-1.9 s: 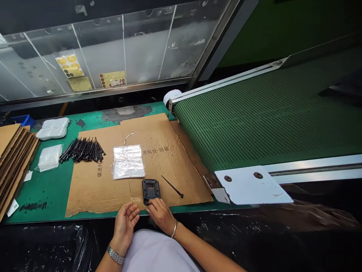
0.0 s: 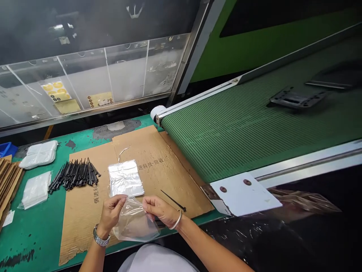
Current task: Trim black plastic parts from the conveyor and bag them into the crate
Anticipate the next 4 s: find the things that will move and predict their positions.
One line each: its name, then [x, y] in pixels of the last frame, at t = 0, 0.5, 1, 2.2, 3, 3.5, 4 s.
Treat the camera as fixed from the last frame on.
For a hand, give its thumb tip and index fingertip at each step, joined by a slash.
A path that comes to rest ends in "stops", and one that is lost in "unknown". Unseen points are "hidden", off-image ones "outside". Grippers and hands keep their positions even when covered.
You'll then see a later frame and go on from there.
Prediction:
black plastic frame part: [152, 215] [152, 215] [152, 215] [153, 213] [142, 229] [142, 226] [154, 231]
clear plastic bag: [135, 220] [150, 235] [160, 226] [130, 219] [131, 227] [143, 226] [164, 238]
left hand: [126, 200]/[128, 198] [140, 215]/[142, 208] [158, 237]/[158, 244] [119, 225]/[120, 221] [132, 232]/[129, 223] [165, 244]/[167, 233] [151, 230]/[145, 219]
right hand: [142, 206]/[146, 212] [159, 236]/[166, 238] [154, 248]/[169, 248] [156, 220]/[160, 220] [148, 233]/[145, 228] [152, 231]/[152, 211] [172, 237]/[164, 232]

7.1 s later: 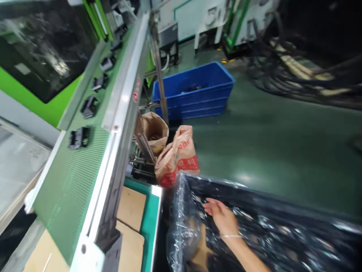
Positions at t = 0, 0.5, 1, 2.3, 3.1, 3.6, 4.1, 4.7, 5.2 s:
black plastic frame part: [79, 138] [79, 139] outside outside outside hidden hidden hidden outside
right hand: [208, 195]/[204, 197] [78, 135]/[69, 136] unknown

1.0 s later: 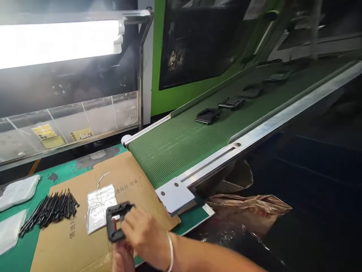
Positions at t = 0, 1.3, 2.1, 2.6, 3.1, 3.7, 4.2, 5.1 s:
black plastic frame part: [119, 221] [108, 269] outside outside outside outside [113, 255] outside
thin black trimming stick: hidden [115, 251] outside [122, 260] outside outside outside outside
right hand: [125, 225]/[127, 228] [115, 247]/[123, 260] outside [120, 255]/[130, 268] [114, 269]/outside outside [113, 268]/[117, 267] outside

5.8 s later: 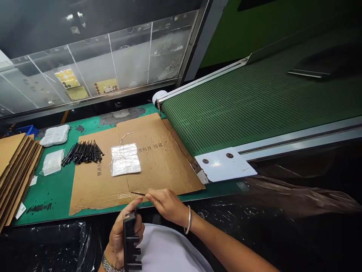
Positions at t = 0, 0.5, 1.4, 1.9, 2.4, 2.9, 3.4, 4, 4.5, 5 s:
black plastic frame part: [131, 243] [119, 221] [140, 184] stops
thin black trimming stick: [142, 195] [163, 176] [165, 171] stops
clear plastic bag: hidden hidden hidden [126, 159] [124, 158] [126, 167] [125, 183] [143, 180] [137, 187] [132, 189]
left hand: [130, 214]/[139, 198] [127, 206]/[132, 198] [123, 196]/[123, 195] [115, 172]/[113, 171] [117, 170]/[117, 165] [110, 164]/[110, 158] [119, 172]/[123, 173] [136, 191]/[134, 196] [132, 190]/[128, 190] [121, 190]/[124, 186]
right hand: [147, 192]/[151, 201] [164, 177]/[163, 175] [125, 171]/[123, 170] [119, 166]/[119, 168] [122, 158]/[121, 160] [114, 153]/[118, 158] [131, 179]/[134, 184] [131, 197]/[141, 198] [145, 179]/[148, 182] [134, 190]/[133, 187]

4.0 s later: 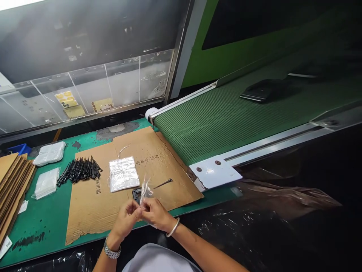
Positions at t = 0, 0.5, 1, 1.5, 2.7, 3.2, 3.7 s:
black plastic frame part: [139, 195] [139, 195] [139, 195] [150, 206] [137, 205] [148, 213] [139, 239]
clear plastic bag: [145, 193] [139, 202] [133, 205] [127, 204] [139, 206] [152, 215] [149, 243]
left hand: [139, 206]/[137, 212] [134, 206]/[130, 207] [122, 208]/[124, 203] [121, 206]/[122, 203] [153, 217]/[152, 213] [184, 242]/[187, 245] [134, 231]/[138, 230]
right hand: [135, 213]/[144, 213] [146, 192]/[149, 195] [135, 207]/[134, 203] [157, 209]/[156, 214] [146, 207]/[146, 198] [157, 212]/[152, 202] [166, 234]/[157, 241]

